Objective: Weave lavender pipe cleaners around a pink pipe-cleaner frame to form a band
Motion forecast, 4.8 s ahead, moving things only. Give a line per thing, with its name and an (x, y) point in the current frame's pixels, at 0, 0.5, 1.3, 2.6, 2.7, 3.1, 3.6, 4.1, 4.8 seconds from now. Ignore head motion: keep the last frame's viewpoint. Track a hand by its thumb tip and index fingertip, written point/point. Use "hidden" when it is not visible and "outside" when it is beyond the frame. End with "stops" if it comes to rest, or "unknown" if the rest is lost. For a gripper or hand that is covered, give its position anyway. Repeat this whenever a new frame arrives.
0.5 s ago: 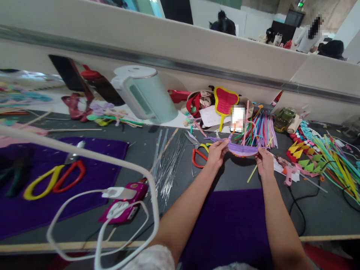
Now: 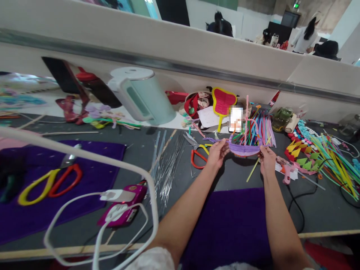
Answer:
pink pipe-cleaner frame with woven lavender band: (244, 149) (248, 154) (250, 159) (252, 160) (252, 160) (249, 153) (224, 121) (228, 121) (220, 119)
left hand: (226, 139)/(227, 140) (229, 145)/(229, 145) (233, 161)/(232, 161) (237, 161)/(234, 162) (237, 161)/(235, 162) (232, 151)/(232, 150) (218, 138)/(217, 138) (226, 146)/(227, 140) (217, 144)/(221, 147)
right hand: (261, 146)/(261, 150) (265, 147)/(266, 151) (266, 148)/(265, 151) (265, 147)/(265, 152) (266, 147)/(265, 151) (268, 146)/(262, 146) (229, 158)/(227, 153) (235, 132)/(233, 136) (244, 120)/(243, 122)

